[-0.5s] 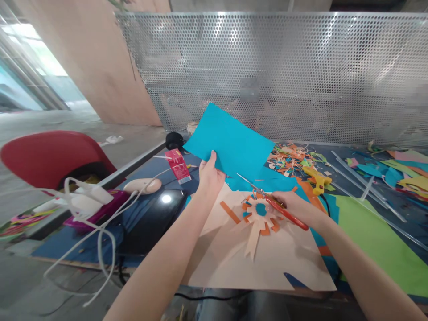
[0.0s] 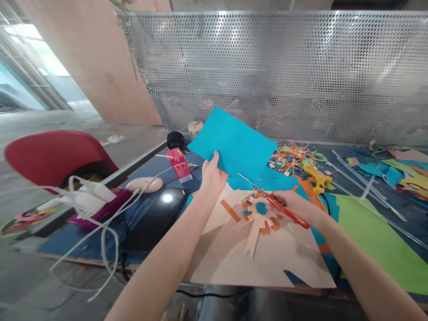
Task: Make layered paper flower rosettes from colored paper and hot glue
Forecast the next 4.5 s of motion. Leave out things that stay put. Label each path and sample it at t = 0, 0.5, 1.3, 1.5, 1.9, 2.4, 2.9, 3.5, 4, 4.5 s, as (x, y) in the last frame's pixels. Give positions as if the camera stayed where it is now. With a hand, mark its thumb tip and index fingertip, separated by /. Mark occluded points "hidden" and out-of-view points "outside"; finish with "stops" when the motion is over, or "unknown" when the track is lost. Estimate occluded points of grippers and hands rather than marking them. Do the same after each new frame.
turquoise paper sheet: (231, 144) (233, 146) (235, 147) (238, 148) (238, 149) (242, 150) (246, 151) (244, 146) (233, 135) (248, 139)
red-handled scissors: (272, 200) (272, 199) (271, 199) (271, 199) (271, 199) (270, 199) (269, 200) (271, 196) (279, 190) (288, 180)
left hand: (216, 149)/(214, 146) (217, 149)/(214, 146) (221, 151)/(219, 151) (223, 152)/(219, 157) (224, 151)/(218, 159) (226, 154)/(223, 155) (228, 157)/(226, 158) (233, 154)/(229, 154) (224, 154)/(224, 154) (245, 160)/(244, 162)
right hand: (266, 206)/(272, 210) (269, 203)/(269, 209) (267, 202)/(269, 209) (267, 203)/(268, 210) (269, 201)/(269, 209) (268, 199)/(266, 209) (267, 202)/(268, 210) (267, 202)/(273, 206) (270, 196)/(275, 198) (281, 187)/(277, 188)

